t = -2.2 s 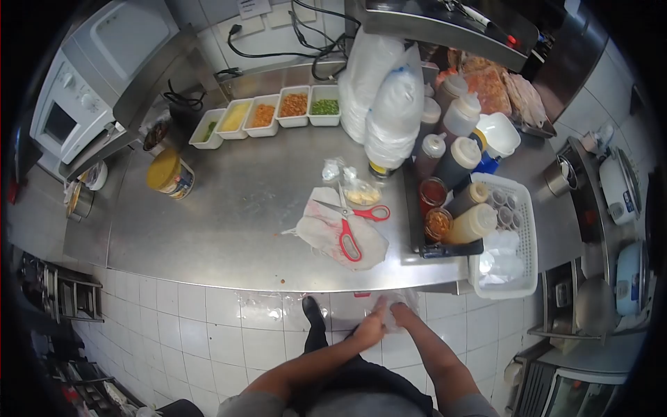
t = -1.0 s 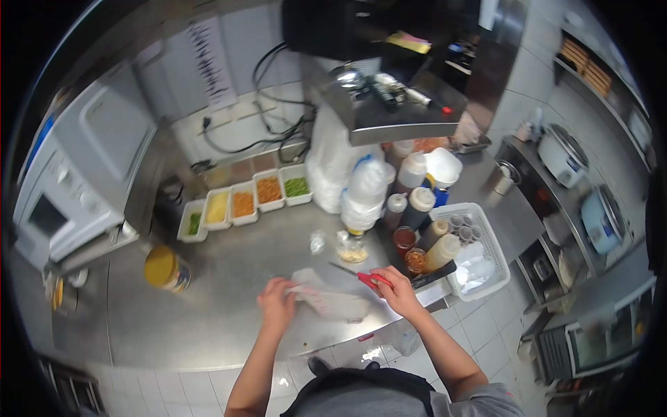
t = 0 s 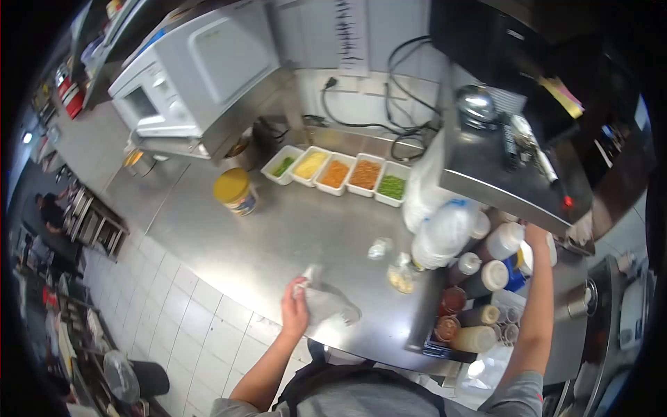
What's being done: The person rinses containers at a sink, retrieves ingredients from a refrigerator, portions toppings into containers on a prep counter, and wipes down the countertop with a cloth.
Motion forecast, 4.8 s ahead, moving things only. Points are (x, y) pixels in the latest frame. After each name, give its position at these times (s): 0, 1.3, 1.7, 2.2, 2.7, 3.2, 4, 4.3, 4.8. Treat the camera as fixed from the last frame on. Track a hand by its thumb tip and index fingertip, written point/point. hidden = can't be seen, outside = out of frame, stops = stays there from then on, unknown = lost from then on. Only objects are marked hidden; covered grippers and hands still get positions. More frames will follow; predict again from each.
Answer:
white cleaning cloth: (321, 300) (379, 267) (289, 250) (319, 338) (400, 280) (283, 306) (289, 232) (335, 240) (328, 298)
small clear bag of pale yellow food: (401, 275) (417, 314) (392, 330) (433, 393) outside (449, 398) (375, 325) (369, 329) (359, 345)
small crumpled clear plastic bag: (380, 248) (406, 300) (385, 314) (437, 380) (460, 416) (451, 390) (361, 309) (353, 312) (343, 331)
left hand: (298, 290)/(301, 280) (358, 269)/(370, 248) (278, 257)/(287, 237) (299, 323)/(311, 321) (390, 308)/(406, 294) (250, 300)/(259, 293) (269, 205)/(262, 189) (319, 235)/(321, 216) (292, 296)/(303, 280)
right hand: (526, 222)/(526, 214) (402, 302)/(410, 298) (384, 316)/(390, 311) (443, 386)/(445, 374) outside/(470, 411) (460, 397)/(460, 385) (356, 313)/(361, 311) (349, 312)/(356, 312) (336, 334)/(343, 329)

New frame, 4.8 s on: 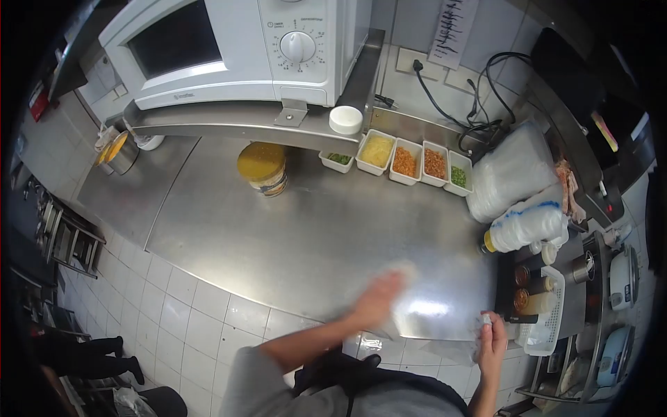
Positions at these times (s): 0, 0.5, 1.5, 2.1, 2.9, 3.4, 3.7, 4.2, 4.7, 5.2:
white cleaning cloth: (394, 292) (340, 266) (346, 274) (348, 264) (172, 233) (140, 226) (181, 196) (240, 162) (255, 221) (358, 280)
small clear bag of pale yellow food: (484, 329) (478, 334) (456, 281) (464, 287) hidden hidden hidden hidden (282, 396) outside
small crumpled clear plastic bag: (485, 321) (479, 328) (440, 266) (443, 270) hidden hidden hidden hidden hidden hidden
left hand: (384, 300)/(398, 281) (346, 271)/(343, 247) (333, 234)/(332, 234) (370, 280)/(364, 259) (171, 232)/(162, 220) (135, 209)/(123, 211) unknown
right hand: (485, 326)/(482, 319) (479, 332)/(480, 322) (438, 269)/(446, 261) (441, 272)/(448, 264) (414, 295)/(427, 293) (375, 287)/(392, 291) unknown

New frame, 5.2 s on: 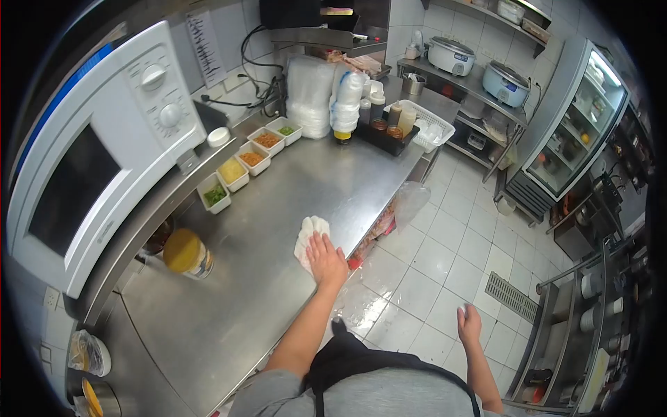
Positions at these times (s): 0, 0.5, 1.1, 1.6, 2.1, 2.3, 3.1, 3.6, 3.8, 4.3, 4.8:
white cleaning cloth: (315, 244) (363, 171) (436, 199) (452, 161) (443, 116) stops
small clear bag of pale yellow food: (462, 311) (481, 252) (517, 209) (481, 125) (482, 107) (469, 100) (451, 103) (444, 99) (445, 97) (435, 81) (386, 144)
small crumpled clear plastic bag: hidden hidden hidden (480, 124) (481, 107) (467, 101) (441, 98) (421, 188) hidden hidden hidden
left hand: (339, 250)/(323, 235) (377, 156)/(367, 147) (438, 170)/(444, 166) (457, 128)/(460, 126) (474, 102)/(469, 99) (467, 102)/(463, 103) (433, 95)/(434, 96) (422, 184)/(421, 191) (410, 195)/(407, 197) (440, 141)/(430, 147) (387, 138)/(384, 148)
right hand: (459, 310)/(465, 306) (479, 252)/(483, 251) (515, 208)/(517, 208) (480, 126)/(480, 124) (481, 108)/(480, 104) (469, 103)/(467, 95) (444, 89)/(442, 91) (432, 85)/(432, 87) (432, 82)/(431, 85) (433, 77)/(427, 79) (430, 91)/(419, 87)

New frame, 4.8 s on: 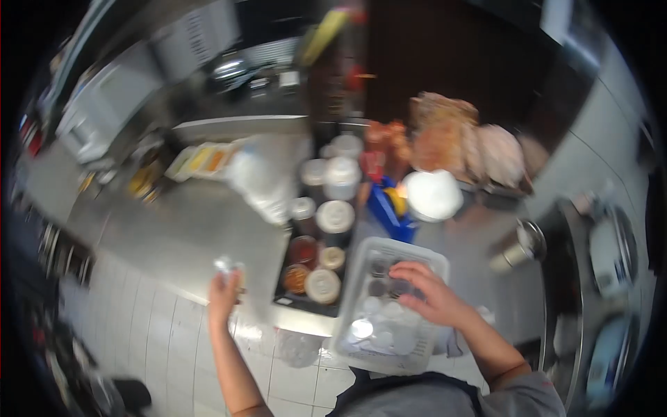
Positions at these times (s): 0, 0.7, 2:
white cleaning cloth: (452, 340) (466, 312) outside
left hand: (236, 271)/(236, 275) (343, 220)/(323, 188) (490, 406)/(489, 404)
right hand: (402, 306)/(395, 276) (465, 313)/(471, 295) outside

